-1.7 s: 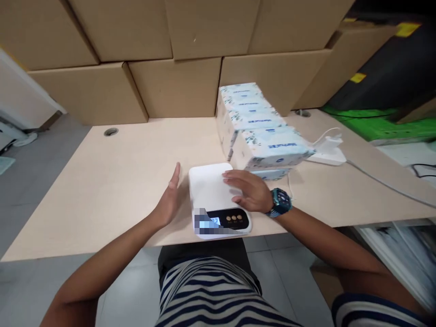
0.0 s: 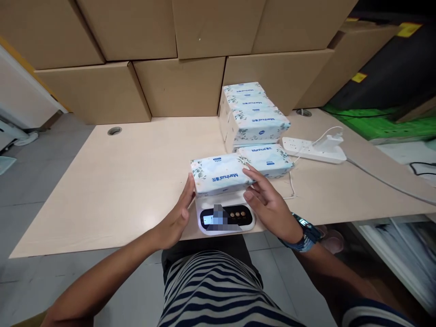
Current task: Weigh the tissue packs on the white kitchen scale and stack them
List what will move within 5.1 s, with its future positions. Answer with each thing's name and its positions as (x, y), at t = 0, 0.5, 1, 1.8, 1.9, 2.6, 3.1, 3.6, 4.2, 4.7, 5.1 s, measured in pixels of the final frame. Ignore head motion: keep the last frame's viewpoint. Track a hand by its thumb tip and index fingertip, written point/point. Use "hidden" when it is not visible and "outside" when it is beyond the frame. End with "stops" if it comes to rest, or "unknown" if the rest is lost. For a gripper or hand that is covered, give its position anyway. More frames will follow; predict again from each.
white and blue floral tissue pack: (221, 174) (225, 172) (226, 172) (221, 173) (215, 168) (161, 141) (167, 124) (165, 122) (166, 122) (163, 121) (162, 114)
left hand: (185, 211)/(194, 175) (185, 202)/(195, 170) (177, 184)/(183, 158) (208, 219)/(187, 172) (205, 227)/(179, 178) (162, 163)/(155, 147) (169, 173)/(166, 162) (169, 172)/(168, 167) (169, 173)/(168, 167) (167, 173)/(167, 166) (164, 168)/(162, 155)
right hand: (242, 195)/(240, 170) (246, 193)/(250, 165) (267, 187)/(277, 165) (241, 200)/(254, 170) (233, 201)/(251, 164) (163, 148)/(158, 139) (164, 130)/(161, 123) (164, 128)/(159, 122) (162, 129)/(158, 121) (162, 133)/(157, 118) (164, 111)/(136, 67)

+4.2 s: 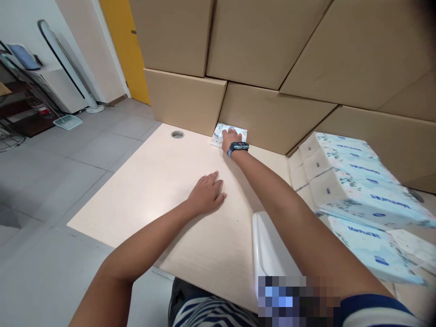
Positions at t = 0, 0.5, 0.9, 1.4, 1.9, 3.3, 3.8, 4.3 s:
white and blue floral tissue pack: (371, 251) (371, 251) (371, 251) (371, 251) (366, 236) (311, 233) (310, 232) (315, 234)
left hand: (224, 194)/(221, 186) (222, 193)/(221, 185) (221, 187)/(221, 171) (361, 285)/(321, 228) (386, 231)/(370, 218) (264, 205)/(258, 181) (267, 208)/(261, 192) (270, 204)/(261, 211)
right hand: (224, 143)/(222, 133) (223, 146)/(223, 130) (265, 137)/(266, 85) outside outside/(389, 233) unknown

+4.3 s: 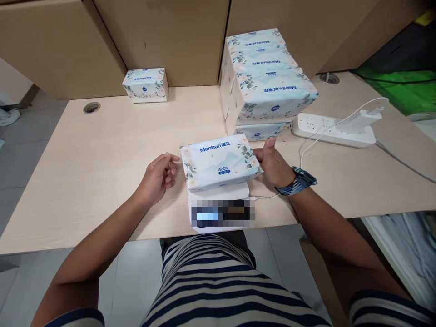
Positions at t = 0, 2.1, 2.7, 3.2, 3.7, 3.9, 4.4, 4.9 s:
left hand: (175, 153)/(179, 162) (192, 209)/(175, 146) (193, 205)/(172, 144) (194, 207)/(174, 144) (196, 205)/(171, 144) (196, 201)/(170, 143) (195, 200)/(169, 144) (197, 201)/(166, 142)

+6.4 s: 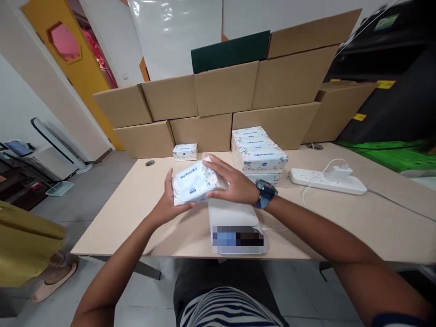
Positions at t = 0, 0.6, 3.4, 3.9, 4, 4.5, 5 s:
white and blue floral tissue pack: (195, 182) (177, 137) (185, 141) stops
white and blue floral tissue pack: (264, 160) (264, 160) (262, 155) (241, 198) (240, 197) (235, 196) (236, 197)
left hand: (195, 204)/(170, 168) (176, 141)/(165, 130) (259, 165)/(239, 153) unknown
right hand: (206, 197)/(200, 161) (178, 134)/(185, 127) (283, 156)/(279, 149) (257, 184)/(254, 179) (254, 185)/(252, 179) (256, 189)/(259, 168) (271, 180)/(261, 169)

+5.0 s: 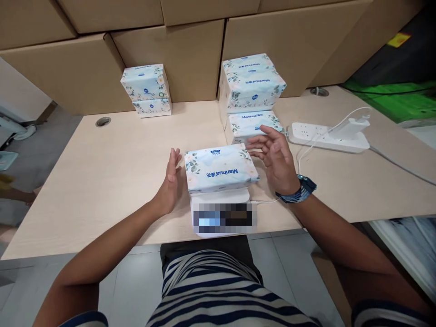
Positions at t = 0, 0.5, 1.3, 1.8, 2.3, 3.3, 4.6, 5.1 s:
white and blue floral tissue pack: (220, 169) (220, 169) (220, 169) (208, 165) (144, 133) (149, 121) (149, 115) (149, 115)
white and blue floral tissue pack: (255, 125) (255, 125) (255, 125) (255, 125) (255, 125) (255, 125) (246, 125) (213, 164)
left hand: (170, 175)/(173, 148) (162, 173)/(164, 144) (168, 173)/(157, 145) (173, 193)/(167, 161) (118, 127)/(125, 125) (133, 117)/(132, 117) unknown
right hand: (272, 144)/(257, 127) (281, 152)/(264, 124) (263, 155)/(272, 122) (227, 187)/(239, 150) (159, 145)/(152, 129) (161, 128)/(157, 117) (279, 112)/(267, 110) (233, 181)/(254, 149)

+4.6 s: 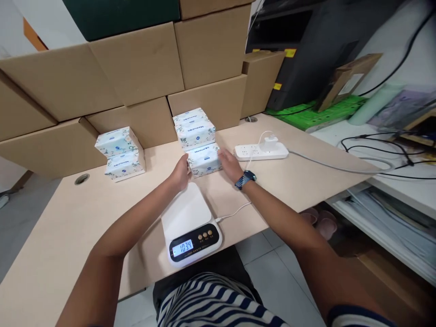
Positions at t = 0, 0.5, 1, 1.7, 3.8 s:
white and blue floral tissue pack: (204, 160) (179, 200) (188, 201) (187, 201) (170, 209)
right hand: (216, 151)/(215, 147) (195, 211)/(193, 186) (202, 205)/(193, 194) (200, 210)/(191, 196) (169, 231)/(174, 173)

